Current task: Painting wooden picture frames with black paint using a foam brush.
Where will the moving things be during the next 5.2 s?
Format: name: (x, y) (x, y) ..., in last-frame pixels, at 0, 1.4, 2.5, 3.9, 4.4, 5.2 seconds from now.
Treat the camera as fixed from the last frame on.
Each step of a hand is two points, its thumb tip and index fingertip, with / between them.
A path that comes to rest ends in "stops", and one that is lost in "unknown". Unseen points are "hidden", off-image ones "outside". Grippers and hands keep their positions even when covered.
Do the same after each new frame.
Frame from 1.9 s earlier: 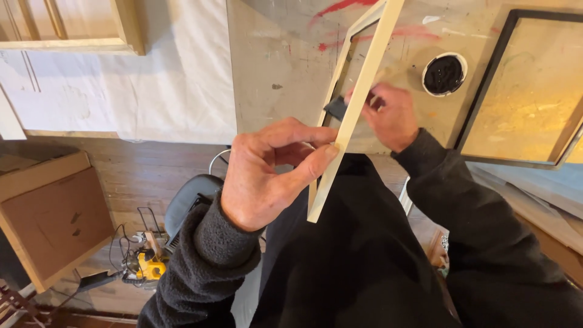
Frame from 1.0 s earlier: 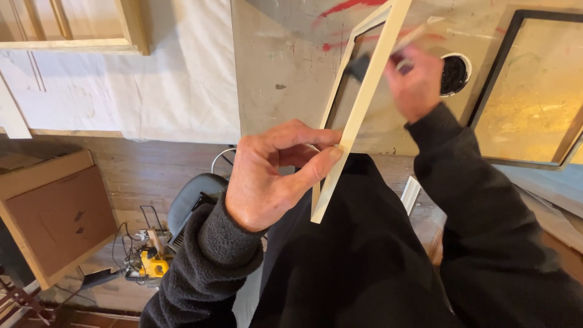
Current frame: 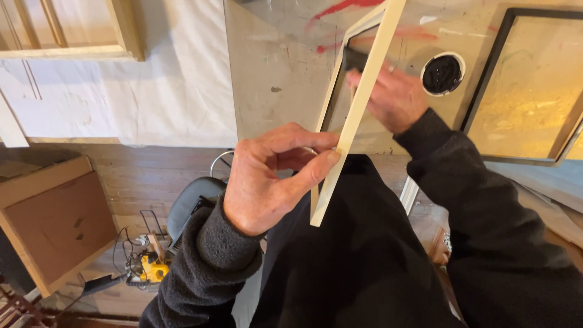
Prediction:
light wooden picture frame: (351, 98) (348, 108) (352, 127) (350, 127) (352, 127) (350, 136)
black foam brush with wooden handle: (358, 77) (351, 160) (512, 84) (494, 95) (476, 87) (437, 239)
left hand: (330, 159)/(335, 143) (332, 166)/(335, 149) (335, 176)/(339, 159) (321, 216)/(323, 208) (321, 213)/(323, 206) (323, 217)/(323, 212)
right hand: (353, 87)/(351, 74) (352, 162)/(344, 151) (489, 84)/(489, 75) (497, 92)/(498, 92) (469, 86)/(472, 84) (431, 240)/(423, 227)

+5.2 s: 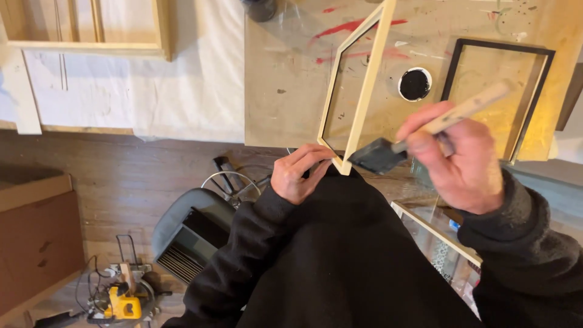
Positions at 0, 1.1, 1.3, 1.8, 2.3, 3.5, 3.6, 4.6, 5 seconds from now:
light wooden picture frame: (354, 87) (352, 85) (352, 85) (351, 84) (349, 85) (345, 86) (345, 87) (347, 87) (342, 89)
black foam brush with wooden handle: (426, 130) (385, 126) (392, 130) (393, 107) (422, 4) outside outside outside (394, 87)
right hand: (423, 129)/(415, 127) (369, 145)/(368, 142) (376, 137)/(375, 132) (377, 129)/(375, 123) (426, 2)/(428, 8) outside outside outside (391, 79)/(389, 65)

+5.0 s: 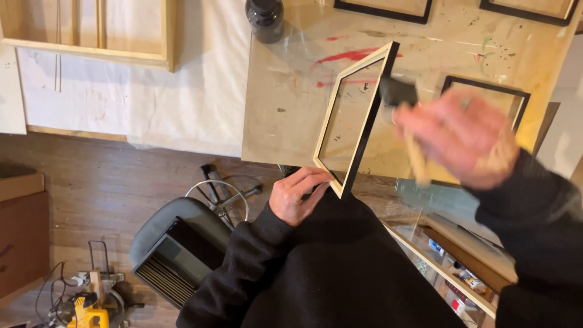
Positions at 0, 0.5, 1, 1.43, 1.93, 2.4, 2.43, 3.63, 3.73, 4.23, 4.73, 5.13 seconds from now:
light wooden picture frame: (353, 118) (354, 120) (354, 123) (355, 121) (355, 120) (358, 118) (360, 112) (350, 113) (348, 110) (339, 113) stops
black foam brush with wooden handle: (407, 128) (395, 175) (388, 197) (445, 183) (436, 86) (489, 8) (503, 10) (400, 108) (398, 103) (418, 107) (439, 113) (432, 112)
left hand: (326, 184)/(329, 176) (327, 187)/(329, 179) (328, 188)/(329, 181) (330, 188)/(331, 182) (328, 188)/(330, 181) (336, 185)/(338, 175) (338, 183)/(340, 172) (324, 126)/(326, 109) (313, 172)/(321, 157) (325, 195)/(328, 187) stops
right hand: (404, 119)/(405, 108) (391, 178)/(386, 162) (382, 203)/(381, 186) (432, 193)/(419, 183) (428, 94)/(420, 96) (568, 56)/(555, 62) (568, 56)/(555, 62) (347, 141)/(396, 110) (345, 141)/(394, 110) (375, 135)/(413, 111) (439, 111)/(437, 109) (430, 110)/(430, 108)

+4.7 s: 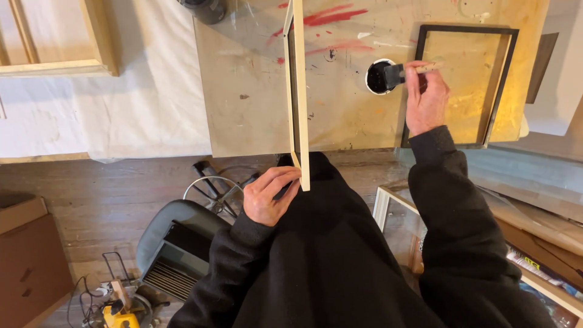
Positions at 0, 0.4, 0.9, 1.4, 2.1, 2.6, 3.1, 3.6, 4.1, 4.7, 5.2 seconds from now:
black foam brush with wooden handle: (412, 71) (404, 71) (413, 70) (361, 151) (326, 157) (331, 156) (340, 155) (352, 134) (342, 84) (360, 171) (361, 120)
right hand: (411, 69)/(409, 67) (402, 70)/(402, 68) (417, 67)/(415, 64) (351, 157)/(347, 156) (322, 165)/(320, 163) (327, 165)/(325, 166) (335, 165)/(333, 165) (346, 141)/(342, 142) (336, 89)/(336, 89) (342, 177)/(344, 162) (355, 133)/(352, 121)

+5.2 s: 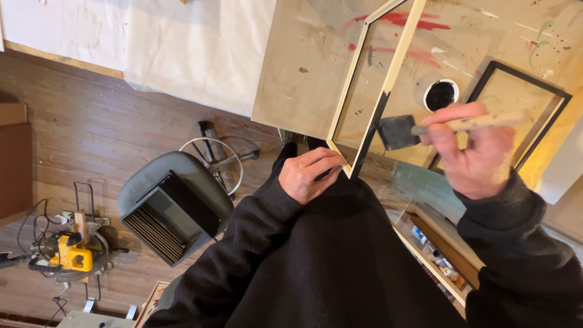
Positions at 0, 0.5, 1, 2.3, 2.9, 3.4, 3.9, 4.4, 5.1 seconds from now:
black foam brush with wooden handle: (442, 128) (422, 155) (434, 103) (478, 11) outside outside outside outside outside
right hand: (431, 138)/(428, 126) (417, 151)/(411, 150) (422, 113)/(417, 108) (472, 21)/(466, 23) outside outside/(452, 2) outside outside outside

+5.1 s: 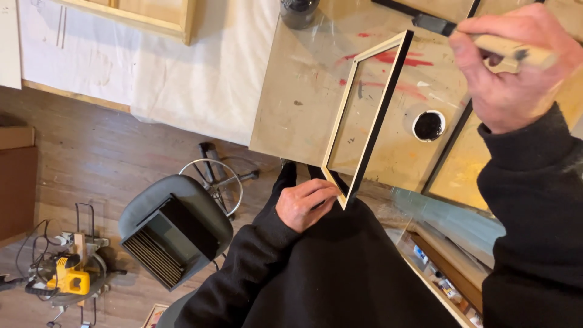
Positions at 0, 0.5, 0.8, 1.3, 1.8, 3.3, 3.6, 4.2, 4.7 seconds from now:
light wooden picture frame: (364, 117) (363, 116) (364, 120) (354, 123) (352, 128) (358, 126) (363, 124) (364, 120) (367, 104)
black foam brush with wooden handle: (474, 40) (443, 113) (417, 125) (402, 179) (386, 229) (397, 252) (387, 210) (446, 41) hidden
left hand: (332, 200)/(337, 192) (333, 199)/(337, 192) (333, 200)/(337, 194) (331, 201)/(332, 196) (330, 204)/(333, 198) (333, 201)/(335, 194) (334, 203)/(337, 195) (333, 201)/(335, 194) (344, 195)/(349, 185)
right hand: (470, 28)/(480, 17) (420, 122)/(429, 111) (402, 124)/(411, 112) (383, 191)/(394, 174) (375, 233)/(376, 218) (375, 261)/(375, 245) (376, 216)/(378, 208) (463, 35)/(456, 36) outside/(552, 74)

